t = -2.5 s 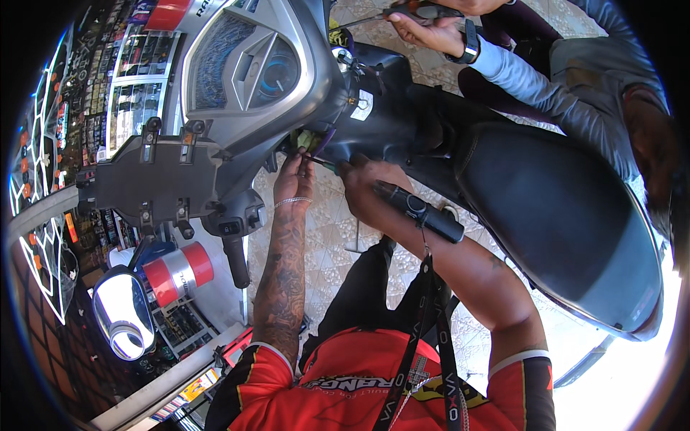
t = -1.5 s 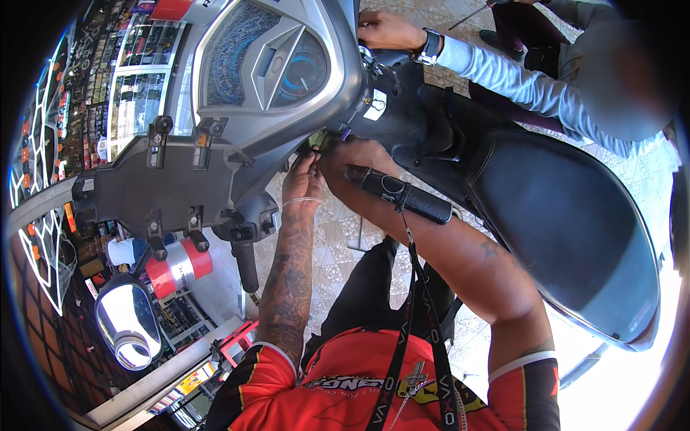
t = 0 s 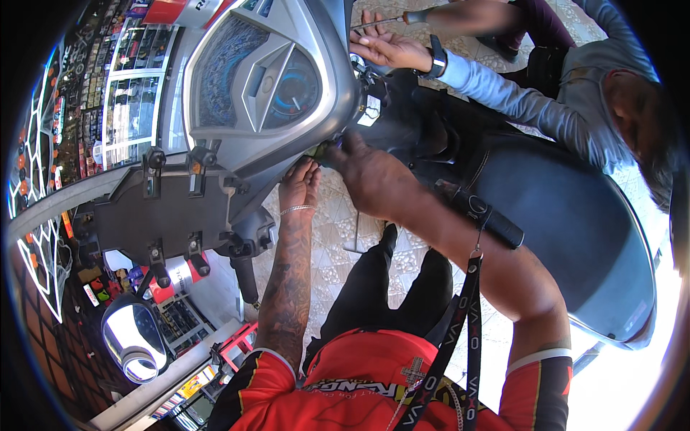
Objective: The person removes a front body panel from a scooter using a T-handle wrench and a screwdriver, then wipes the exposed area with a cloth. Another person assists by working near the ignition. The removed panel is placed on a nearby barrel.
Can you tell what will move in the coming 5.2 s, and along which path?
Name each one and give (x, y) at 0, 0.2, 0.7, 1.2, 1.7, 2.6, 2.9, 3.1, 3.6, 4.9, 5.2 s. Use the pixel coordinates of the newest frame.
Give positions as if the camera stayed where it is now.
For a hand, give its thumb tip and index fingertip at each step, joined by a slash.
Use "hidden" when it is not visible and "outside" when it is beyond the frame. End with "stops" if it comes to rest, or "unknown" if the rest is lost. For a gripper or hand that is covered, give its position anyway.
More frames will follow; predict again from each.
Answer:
teal-handled screwdriver: (327, 163) (326, 162) (327, 164) hidden hidden (342, 193) (322, 230) (329, 256) (327, 262) (313, 260) (319, 263)
left hand: (307, 162)/(304, 160) (307, 162)/(304, 161) (308, 161)/(302, 160) (309, 163)/(303, 163) (309, 161)/(303, 160) (312, 170)/(317, 173) (318, 203)/(326, 207) (316, 214)/(323, 220) (312, 220)/(320, 224) (308, 229)/(316, 231) (314, 231)/(322, 234)
right hand: (340, 175)/(337, 150) (349, 175)/(350, 155) (344, 176)/(340, 155) (345, 178)/(347, 157) (339, 183)/(343, 174) (363, 218)/(366, 207) (345, 260)/(353, 247) (307, 206)/(330, 189) (333, 142)/(334, 139) (394, 60)/(398, 58) (339, 43)/(336, 38)

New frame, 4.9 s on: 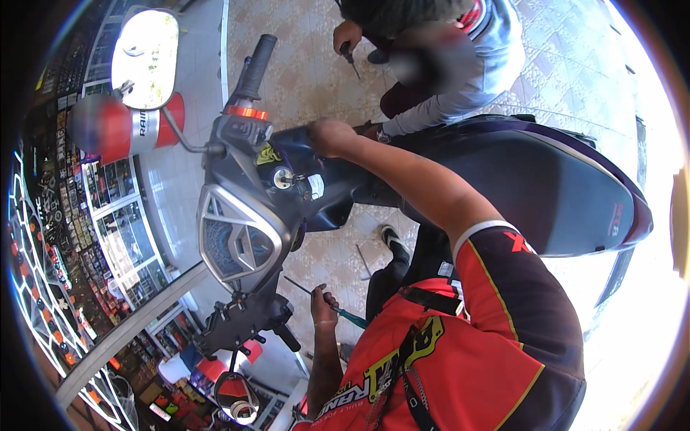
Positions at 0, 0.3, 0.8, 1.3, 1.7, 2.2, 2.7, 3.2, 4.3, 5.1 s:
teal-handled screwdriver: (331, 307) (335, 308) (342, 304) (347, 303) (350, 304) (355, 298) (367, 306) (363, 306) (362, 273) (369, 255)
yellow cloth: (267, 154) (267, 154) (262, 147) (271, 143) (311, 137) (358, 184) (381, 189) (358, 194) stops
left hand: (317, 287)/(323, 286) (320, 288)/(328, 286) (329, 284)/(335, 282) (338, 284)/(342, 279) (343, 283)/(346, 278) (351, 278)/(353, 275) (360, 288)/(361, 283) (354, 288)/(356, 283) (365, 253)/(374, 250) (376, 235)/(384, 230)
right hand: (309, 144)/(312, 138) (266, 154)/(262, 148) (267, 158)/(260, 149) (282, 155)/(280, 144) (328, 142)/(329, 134) (364, 192)/(368, 186) (378, 192)/(392, 184) (276, 150)/(274, 145) (337, 220)/(330, 220) (345, 213)/(339, 210)

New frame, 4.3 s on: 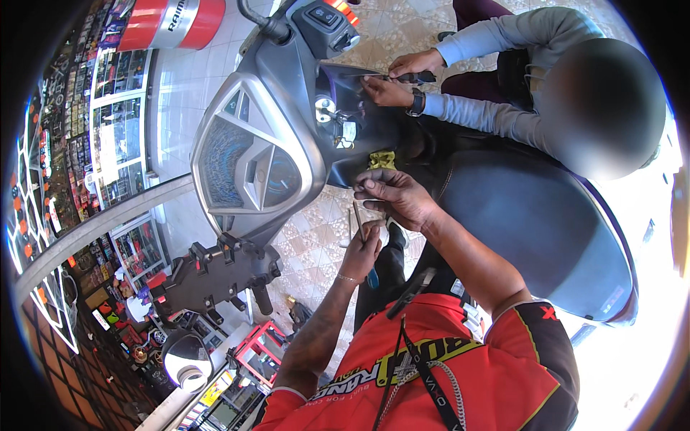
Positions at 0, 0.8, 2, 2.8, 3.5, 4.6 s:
teal-handled screwdriver: (365, 248) (383, 233) (378, 168) (367, 123) (351, 111) (354, 100)
left hand: (377, 228)/(386, 227) (399, 214)/(407, 212) (370, 121)/(386, 126) (354, 97)/(361, 99) (337, 96)/(350, 97) (339, 92)/(357, 91)
right hand: (370, 182)/(360, 179) (387, 180)/(379, 173) (404, 219)/(406, 195) (386, 158)/(391, 125) (367, 122)/(369, 100) (360, 99)/(369, 84)

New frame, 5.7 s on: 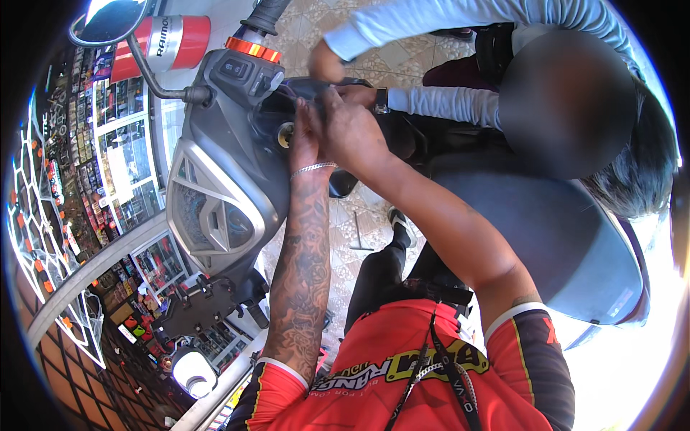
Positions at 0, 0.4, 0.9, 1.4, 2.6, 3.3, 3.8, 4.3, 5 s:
teal-handled screwdriver: hidden hidden hidden (326, 131) (358, 260) (350, 258) (351, 258) (356, 248) (357, 256)
yellow cloth: (382, 169) (382, 169) (382, 169) (382, 169) (363, 174) (313, 123) hidden hidden hidden
left hand: (297, 104)/(323, 97) (296, 102)/(322, 90) (300, 107)/(313, 101) (325, 129)/(342, 131) (359, 272)/(363, 276) (354, 274)/(358, 276) (360, 273)/(365, 274) (366, 261)/(367, 260) (367, 266)/(369, 268)
right hand: (314, 124)/(325, 107) (312, 116)/(326, 108) (301, 129)/(311, 120) (332, 163)/(332, 146) (372, 180)/(374, 179) (295, 103)/(298, 87) (323, 79)/(323, 65) (329, 44)/(329, 34) (342, 24)/(346, 14)

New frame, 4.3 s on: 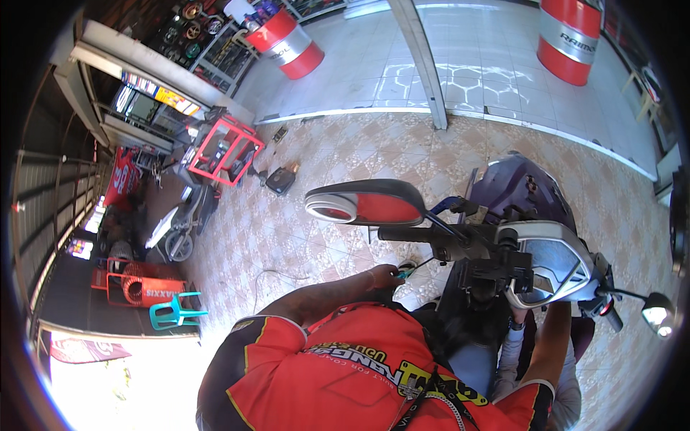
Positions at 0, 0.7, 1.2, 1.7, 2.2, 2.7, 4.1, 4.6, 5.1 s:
teal-handled screwdriver: (411, 270) (401, 270) (390, 264) (393, 301) (422, 406) (435, 404) (458, 387) (461, 384) (464, 379)
left hand: (404, 284)/(397, 278) (395, 281)/(389, 279) (380, 274)/(378, 271) (364, 283)/(368, 281) (360, 305)/(372, 285) (352, 285)/(358, 261) (339, 254)/(347, 244) (334, 249)/(344, 233) (327, 246)/(335, 241)
right hand: (571, 265)/(577, 263) (581, 281)/(586, 282) (421, 294)/(429, 286) (368, 299)/(380, 295) (436, 406)/(435, 410) (447, 402)/(453, 424) (464, 389)/(474, 398) (467, 388)/(474, 390) (475, 382)/(482, 388)

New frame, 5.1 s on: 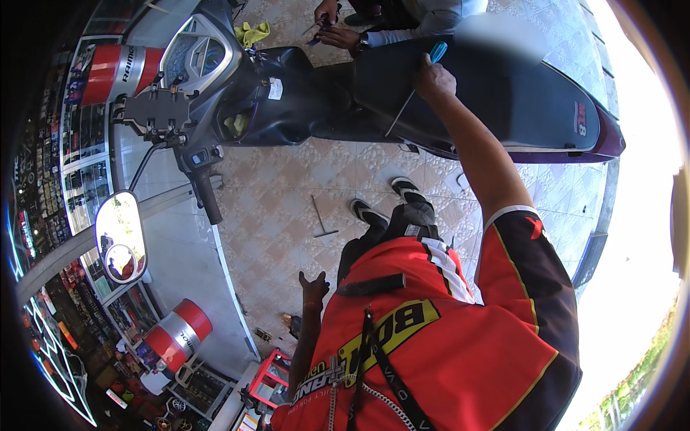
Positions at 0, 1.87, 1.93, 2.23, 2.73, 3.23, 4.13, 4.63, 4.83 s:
left hand: (326, 280)/(321, 272) (323, 283)/(321, 289) (319, 281)/(322, 286) (274, 268)/(276, 277) (196, 201)/(193, 205) (175, 170)/(182, 179) (134, 105)/(135, 116) (137, 103)/(138, 119) (138, 95)/(138, 113)
right hand: (416, 69)/(424, 58) (266, 222)/(272, 213) (267, 215)/(274, 206) (244, 208)/(248, 197) (132, 165)/(132, 158) (217, 106)/(229, 100) (88, 63)/(91, 58) (95, 47)/(101, 43) (96, 49)/(101, 47)

